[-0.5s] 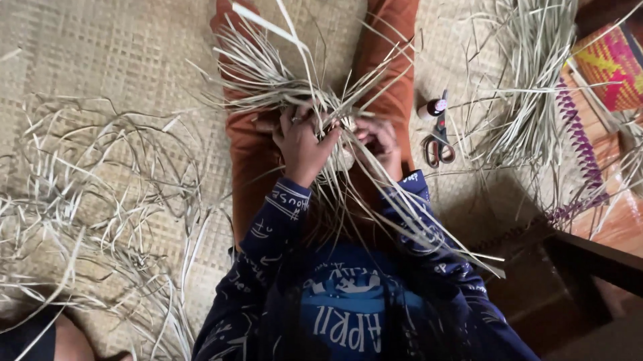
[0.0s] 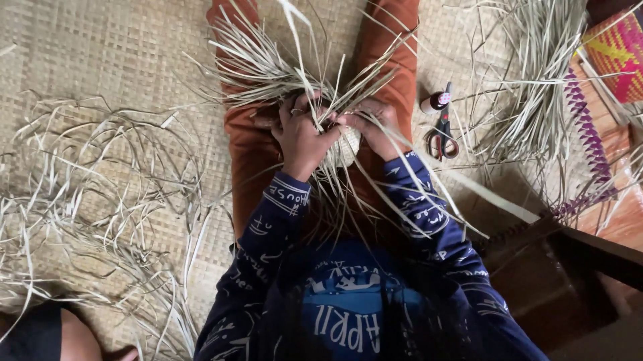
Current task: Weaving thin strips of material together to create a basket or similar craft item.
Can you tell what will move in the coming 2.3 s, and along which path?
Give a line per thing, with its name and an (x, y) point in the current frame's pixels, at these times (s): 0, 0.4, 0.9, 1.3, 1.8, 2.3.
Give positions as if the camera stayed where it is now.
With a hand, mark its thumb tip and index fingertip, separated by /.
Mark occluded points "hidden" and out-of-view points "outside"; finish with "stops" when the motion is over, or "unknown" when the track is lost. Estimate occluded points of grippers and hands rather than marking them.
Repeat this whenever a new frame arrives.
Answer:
left hand: (343, 129)/(333, 122) (336, 117)/(328, 116) (343, 120)/(331, 113) (251, 52)/(251, 57) (304, 149)/(314, 147) (309, 192)/(310, 175)
right hand: (341, 121)/(352, 123) (352, 139)/(351, 136) (349, 146)/(351, 134) (369, 195)/(349, 186) (357, 150)/(355, 144) (356, 143)/(359, 144)

